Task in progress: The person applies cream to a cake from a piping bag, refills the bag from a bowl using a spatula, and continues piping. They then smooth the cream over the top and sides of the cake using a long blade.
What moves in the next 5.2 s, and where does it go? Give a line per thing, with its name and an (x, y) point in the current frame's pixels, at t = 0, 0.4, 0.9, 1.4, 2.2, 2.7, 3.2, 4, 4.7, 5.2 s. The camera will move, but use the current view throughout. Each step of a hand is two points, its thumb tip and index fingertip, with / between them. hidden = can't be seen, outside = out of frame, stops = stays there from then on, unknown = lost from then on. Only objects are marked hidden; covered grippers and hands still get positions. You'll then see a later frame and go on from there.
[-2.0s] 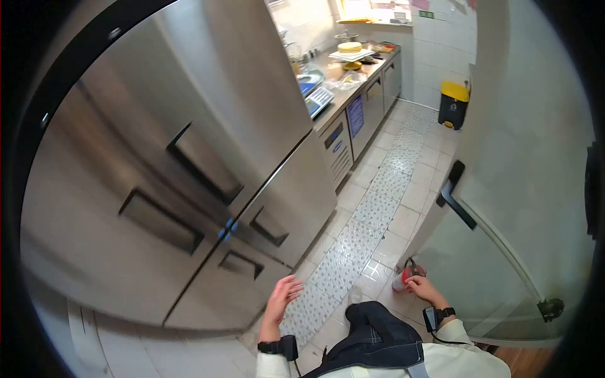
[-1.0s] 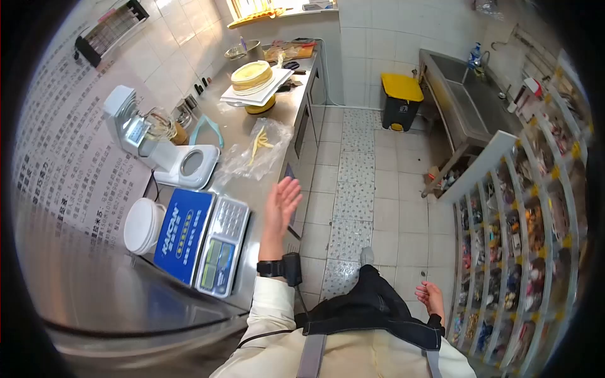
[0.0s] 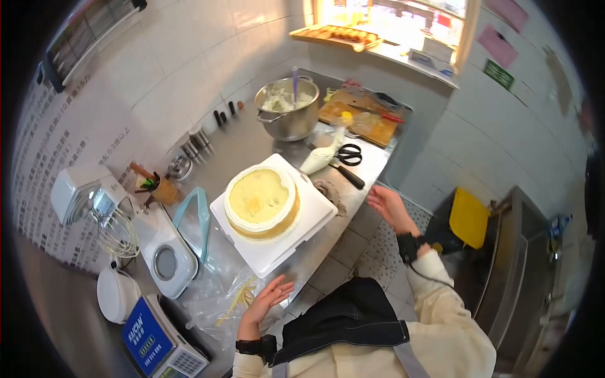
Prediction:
clear piping bag with metal tip: (320, 157) (316, 163) (373, 110) (351, 112) (317, 149) (319, 144) (323, 139) (324, 141) (314, 143) (334, 96)
left hand: (280, 288)/(283, 276) (291, 257)/(293, 248) (262, 270)/(275, 256) (272, 272)/(281, 247) (276, 270)/(289, 244) (253, 294)/(259, 267) (252, 294)/(259, 266) (267, 289)/(278, 264) (264, 288)/(274, 261) (270, 276)/(285, 249)
right hand: (378, 188)/(373, 189) (329, 143)/(339, 152) (410, 86)/(401, 86) (366, 91)/(352, 86) (321, 124)/(324, 135) (324, 120)/(331, 130) (328, 115)/(336, 126) (325, 115)/(336, 127) (314, 115)/(327, 126) (361, 78)/(344, 72)

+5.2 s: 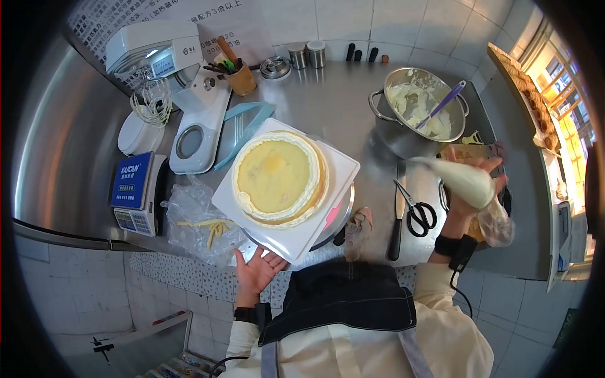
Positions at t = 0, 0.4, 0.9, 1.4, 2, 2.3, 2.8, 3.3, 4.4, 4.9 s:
round layer cake on white square board and turntable: (280, 179) (280, 178) (284, 176) (291, 182) (284, 192) (279, 190) (278, 189) (276, 188) (286, 176) (289, 184)
clear piping bag with metal tip: (463, 180) (384, 199) (388, 193) (399, 195) (392, 195) (393, 187) (408, 191) (372, 203) (389, 177) (394, 176)
left hand: (232, 247)/(270, 238) (237, 248)/(276, 240) (210, 245)/(242, 230) (211, 246)/(245, 231) (215, 250)/(248, 236) (224, 251)/(256, 240) (242, 247)/(278, 236) (235, 253)/(273, 243) (211, 246)/(242, 229) (211, 249)/(242, 232)
right hand: (510, 191)/(504, 164) (432, 171)/(416, 190) (430, 160)/(420, 186) (441, 162)/(433, 192) (433, 158)/(427, 187) (441, 154)/(427, 177) (450, 166)/(432, 183) (406, 163)/(396, 192) (423, 137)/(415, 169) (429, 135)/(421, 167)

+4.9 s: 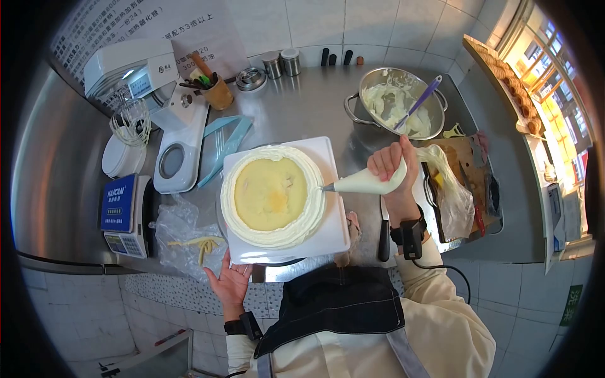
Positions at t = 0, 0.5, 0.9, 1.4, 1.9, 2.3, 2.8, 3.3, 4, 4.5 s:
round layer cake on white square board and turntable: (272, 196) (268, 202) (263, 202) (270, 197) (266, 200) (266, 200) (265, 194) (273, 185) (244, 223) (244, 223)
clear piping bag with metal tip: (374, 180) (363, 178) (359, 173) (429, 154) (343, 198) (340, 189) (330, 172) (337, 165) (217, 149) (148, 98)
left hand: (201, 268)/(230, 248) (204, 270)/(233, 250) (206, 270)/(238, 253) (233, 265)/(268, 254) (229, 266)/(264, 250) (214, 264)/(248, 247) (208, 269)/(236, 251) (205, 267)/(237, 248) (165, 240)/(150, 146) outside
right hand: (407, 136)/(402, 169) (395, 132)/(391, 163) (392, 125)/(383, 157) (481, 146)/(461, 149) (364, 150)/(353, 185) (359, 139)/(351, 173) (349, 121)/(341, 156) (361, 116)/(350, 153) (214, 209)/(256, 217) (189, 142)/(186, 128)

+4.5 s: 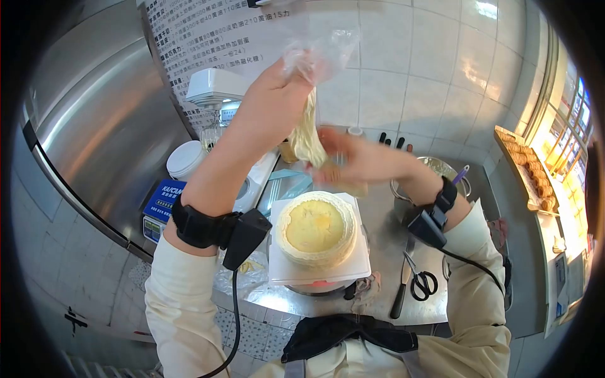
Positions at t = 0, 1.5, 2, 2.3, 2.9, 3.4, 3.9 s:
clear piping bag with metal tip: (306, 137) (337, 170) (345, 169) (387, 152) (296, 147) (386, 134) (361, 254)
left hand: (320, 71)/(322, 67) (292, 199)/(326, 212) (280, 220)/(309, 205) (280, 269)/(302, 237) (170, 108)/(228, 88) (349, 215)/(345, 163) (426, 336)/(427, 319)
right hand: (317, 167)/(309, 161) (314, 206)/(298, 190) (313, 216)/(295, 195) (315, 220)/(299, 198) (298, 193)/(300, 151) (324, 191)/(306, 136) (342, 215)/(333, 179)

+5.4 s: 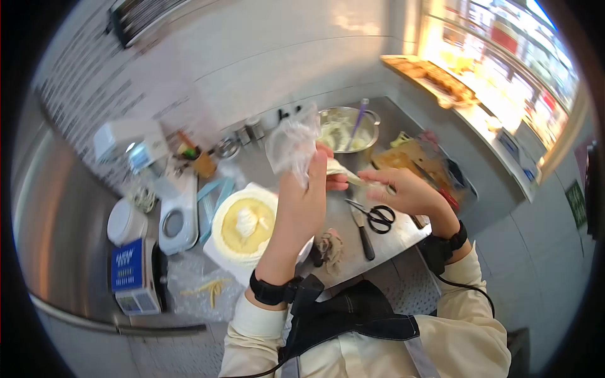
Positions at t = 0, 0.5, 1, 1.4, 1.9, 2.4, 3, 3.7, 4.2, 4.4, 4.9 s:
clear piping bag with metal tip: (333, 168) (402, 170) (411, 144) (383, 165) (374, 169) (380, 186) (350, 187) (348, 180) (347, 182) (347, 184) (347, 177)
purple-handled spatula: (357, 123) (357, 123) (357, 123) (357, 123) (357, 123) (357, 123) (355, 130) (355, 132) (344, 138) (342, 139) (369, 121)
left hand: (318, 148)/(335, 150) (406, 189)/(398, 159) (365, 158)/(377, 158) (359, 170)/(361, 165) (378, 190)/(365, 167) (397, 172)/(391, 160) (357, 173)/(348, 167) (362, 174)/(350, 171) (361, 181)/(350, 177) (361, 186)/(350, 181) (360, 180)/(350, 171)
right hand: (370, 196)/(364, 181) (411, 175)/(401, 165) (429, 130)/(423, 127) (400, 151)/(388, 152) (391, 131)/(383, 129) (371, 166)/(364, 169) (364, 117)/(362, 107) (361, 120)/(364, 116) (343, 125)/(352, 126) (346, 121)/(354, 125) (379, 99)/(388, 107)

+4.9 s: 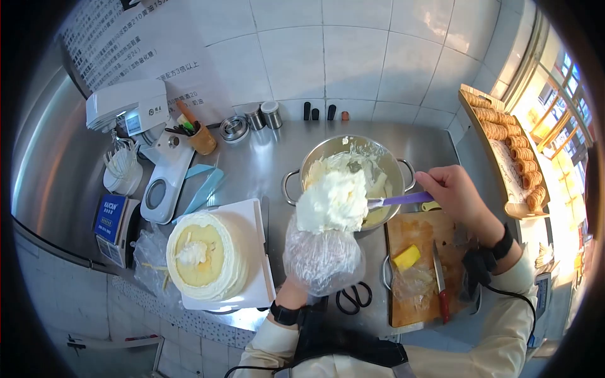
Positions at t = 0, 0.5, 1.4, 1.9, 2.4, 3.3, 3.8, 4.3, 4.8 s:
clear piping bag with metal tip: (323, 255) hidden hidden hidden (309, 270) (322, 261) (362, 281) (368, 286) (388, 280)
purple-handled spatula: (389, 200) (378, 239) (367, 194) (360, 209) (378, 225) (397, 188) stops
right hand: (421, 175)/(430, 192) (435, 248)/(438, 249) (391, 182)/(393, 182) (385, 189)/(396, 199) (428, 242)/(426, 234) (373, 235)/(347, 233) (461, 268)/(420, 229) (380, 261)/(382, 235) (311, 295)/(303, 282)

